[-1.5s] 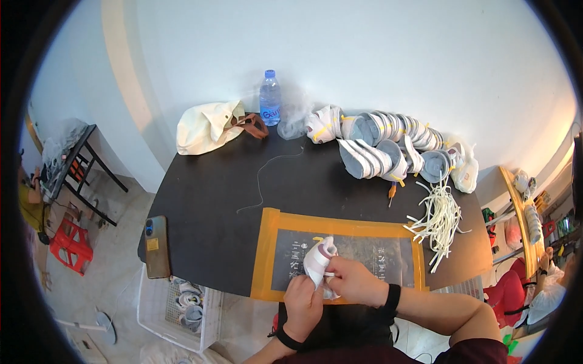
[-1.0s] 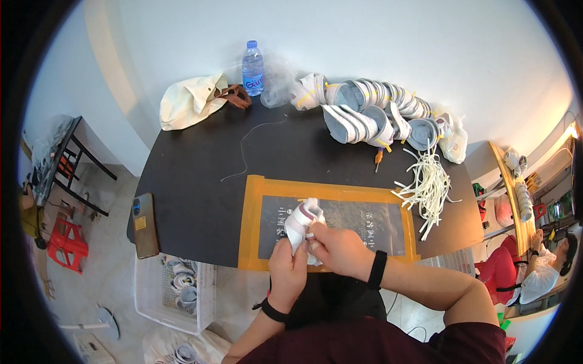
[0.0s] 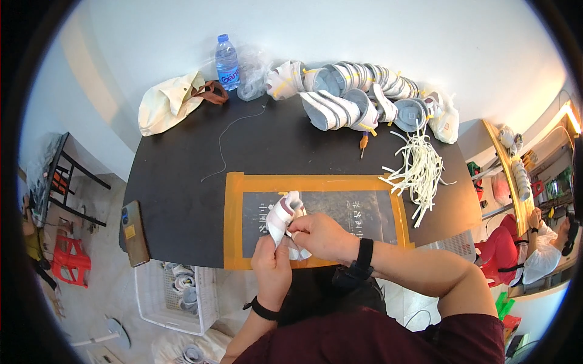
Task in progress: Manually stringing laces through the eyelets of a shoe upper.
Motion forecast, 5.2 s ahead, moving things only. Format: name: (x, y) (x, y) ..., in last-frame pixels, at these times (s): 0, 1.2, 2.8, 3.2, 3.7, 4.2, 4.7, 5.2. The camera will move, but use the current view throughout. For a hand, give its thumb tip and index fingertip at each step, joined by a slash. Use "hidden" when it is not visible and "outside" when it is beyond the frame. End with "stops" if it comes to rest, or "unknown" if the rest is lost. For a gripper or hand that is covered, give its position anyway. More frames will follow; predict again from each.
white and pink shoe upper: (285, 221) (300, 261) (302, 262) (302, 254) (302, 256) (301, 257) (299, 262) (304, 270)
white shoelace: (290, 235) (305, 260) (308, 268) (309, 262) (308, 260) (307, 262) (303, 264) (316, 267)
green-handled lacing hook: hidden (328, 253) (322, 255) (313, 249) (321, 246) (319, 242) (360, 245) (344, 268)
left hand: (283, 242)/(282, 238) (293, 261)/(291, 243) (296, 265)/(291, 246) (300, 268)/(296, 247) (297, 260)/(293, 242) (294, 262)/(292, 244) (286, 262)/(284, 244) (289, 253)/(297, 241)
right hand: (292, 240)/(293, 235) (314, 263)/(310, 255) (315, 264)/(309, 258) (317, 249)/(310, 238) (311, 261)/(302, 252) (314, 257)/(302, 247) (346, 259)/(337, 254) (335, 280)/(323, 273)

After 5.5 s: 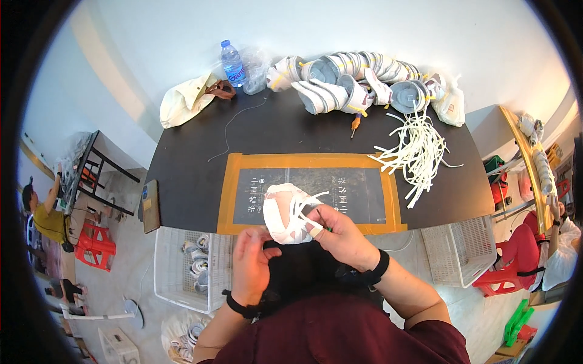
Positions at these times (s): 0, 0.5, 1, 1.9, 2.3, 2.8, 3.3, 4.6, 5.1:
white and pink shoe upper: (287, 214) (281, 211) (278, 213) (281, 214) (278, 216) (281, 217) (278, 217) (284, 204) (284, 201)
white shoelace: (300, 214) (294, 211) (287, 218) (293, 214) (291, 215) (294, 215) (292, 215) (295, 202) (297, 200)
green-handled lacing hook: (326, 228) (316, 232) (308, 237) (318, 227) (316, 225) (319, 231) (317, 230) hidden hidden
left hand: (255, 235)/(261, 230) (280, 240)/(280, 233) (277, 246)/(276, 225) (286, 238)/(285, 225) (289, 237)/(286, 223) (290, 240)/(286, 224) (288, 242)/(284, 223) (290, 221)/(287, 210) (291, 219)/(288, 207)
right hand: (307, 229)/(306, 226) (298, 230)/(302, 225) (291, 234)/(295, 229) (296, 232)/(298, 227) (295, 229)/(294, 222) (296, 232)/(298, 230) (298, 229)/(300, 227) (311, 232)/(304, 221) (313, 226)/(306, 220)

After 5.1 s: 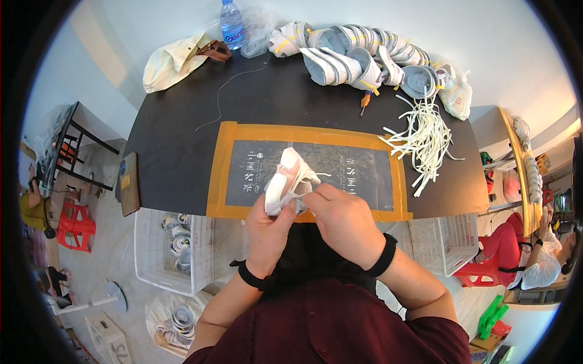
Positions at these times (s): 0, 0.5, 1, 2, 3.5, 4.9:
white and pink shoe upper: (287, 182) (286, 176) (288, 177) (286, 177) (295, 198) (276, 185)
white shoelace: (302, 181) (305, 171) (306, 170) (291, 180) (301, 193) (316, 191)
green-handled lacing hook: hidden hidden hidden hidden (318, 222) (326, 204)
left hand: (293, 202)/(290, 189) (288, 204)/(286, 201) (287, 206)/(287, 200) (279, 191)/(283, 183) (287, 207)/(287, 197) (307, 220)/(282, 180)
right hand: (319, 212)/(312, 206) (303, 212)/(300, 199) (299, 211)/(300, 200) (318, 254)/(317, 243) (322, 227)/(321, 221) (311, 208)/(304, 201)

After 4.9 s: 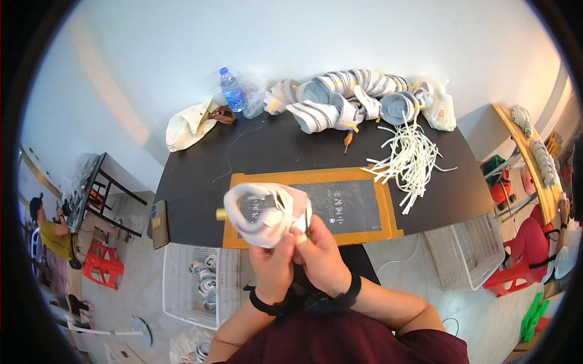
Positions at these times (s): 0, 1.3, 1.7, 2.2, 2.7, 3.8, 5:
white and pink shoe upper: (265, 214) (285, 237) (285, 237) (286, 239) (285, 238) (276, 219) (277, 218)
white shoelace: (297, 217) hidden hidden (292, 240) (291, 242) (290, 223) (291, 225)
green-handled lacing hook: (306, 226) (296, 245) (294, 245) (317, 237) (314, 238) (298, 231) hidden
left hand: (291, 239)/(272, 211) (283, 248)/(286, 232) (281, 244)/(285, 228) (282, 244)/(283, 227) (285, 243)/(283, 225) (285, 228)/(279, 215) (285, 229)/(281, 216)
right hand: (293, 229)/(289, 225) (296, 250)/(299, 241) (295, 249)/(295, 241) (300, 243)/(301, 237) (297, 242)/(299, 238) (304, 236)/(301, 228) (302, 231)/(298, 227)

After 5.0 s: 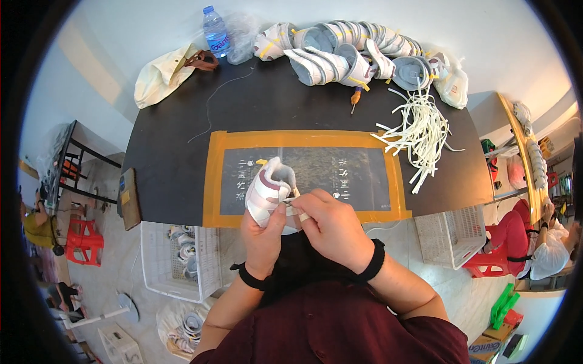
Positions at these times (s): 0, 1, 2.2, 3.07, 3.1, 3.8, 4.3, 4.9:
white and pink shoe upper: (271, 192) (280, 185) (286, 217) (290, 216) (290, 214) (289, 209) (275, 218) (280, 219)
white shoelace: (290, 203) hidden (296, 226) (298, 223) (298, 223) (298, 222) (280, 231) (289, 236)
green-handled lacing hook: hidden hidden (313, 209) (315, 198) (317, 197) (333, 208) (347, 216) (307, 239)
left hand: (280, 206)/(276, 189) (283, 206)/(281, 193) (282, 218)/(282, 194) (281, 218)/(277, 198) (281, 218)/(277, 198) (288, 220)/(283, 200) (248, 232)/(256, 198) (278, 232)/(271, 206)
right hand: (303, 211)/(298, 205) (296, 205)/(294, 200) (299, 216)/(293, 205) (311, 206)/(306, 197) (312, 206)/(307, 197) (305, 209)/(300, 200) (327, 216)/(320, 210) (292, 237)/(300, 234)

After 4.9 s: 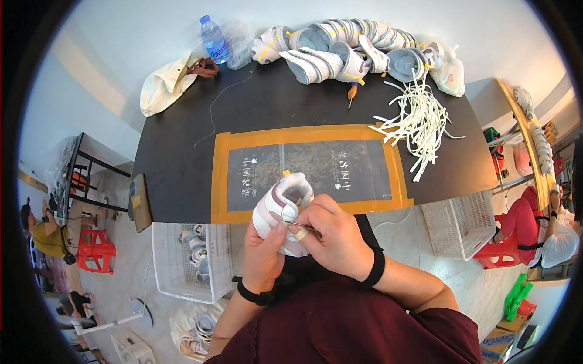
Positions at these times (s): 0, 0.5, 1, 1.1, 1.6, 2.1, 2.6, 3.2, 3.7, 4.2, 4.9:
white and pink shoe upper: (283, 211) (281, 211) (276, 201) (280, 200) (276, 198) (284, 209) (287, 213) (282, 207) (279, 206) (286, 218) (287, 208)
white shoelace: (291, 227) (294, 225) (294, 216) (294, 216) (292, 217) (290, 222) (291, 221) (285, 220) (286, 217) (297, 224) (296, 227)
green-handled lacing hook: (310, 229) (316, 224) (317, 217) (320, 216) (319, 214) hidden hidden hidden (333, 220) (332, 214) (315, 231)
left hand: (281, 225)/(274, 200) (285, 222)/(277, 199) (286, 219)/(285, 208) (288, 216)/(286, 206) (279, 214)/(269, 192) (261, 212)/(266, 189) (261, 216)/(265, 194) (271, 228)/(260, 193) (270, 226)/(258, 194) (276, 233)/(270, 204) (289, 232)/(282, 208)
right hand: (294, 229)/(303, 225) (296, 230)/(305, 227) (292, 219)/(301, 218) (293, 218)/(302, 219) (295, 218)/(299, 212) (322, 207)/(316, 206) (320, 208)/(318, 211) (321, 212)/(318, 212) (317, 220)/(314, 211) (315, 222)/(315, 213) (300, 235)/(306, 228)

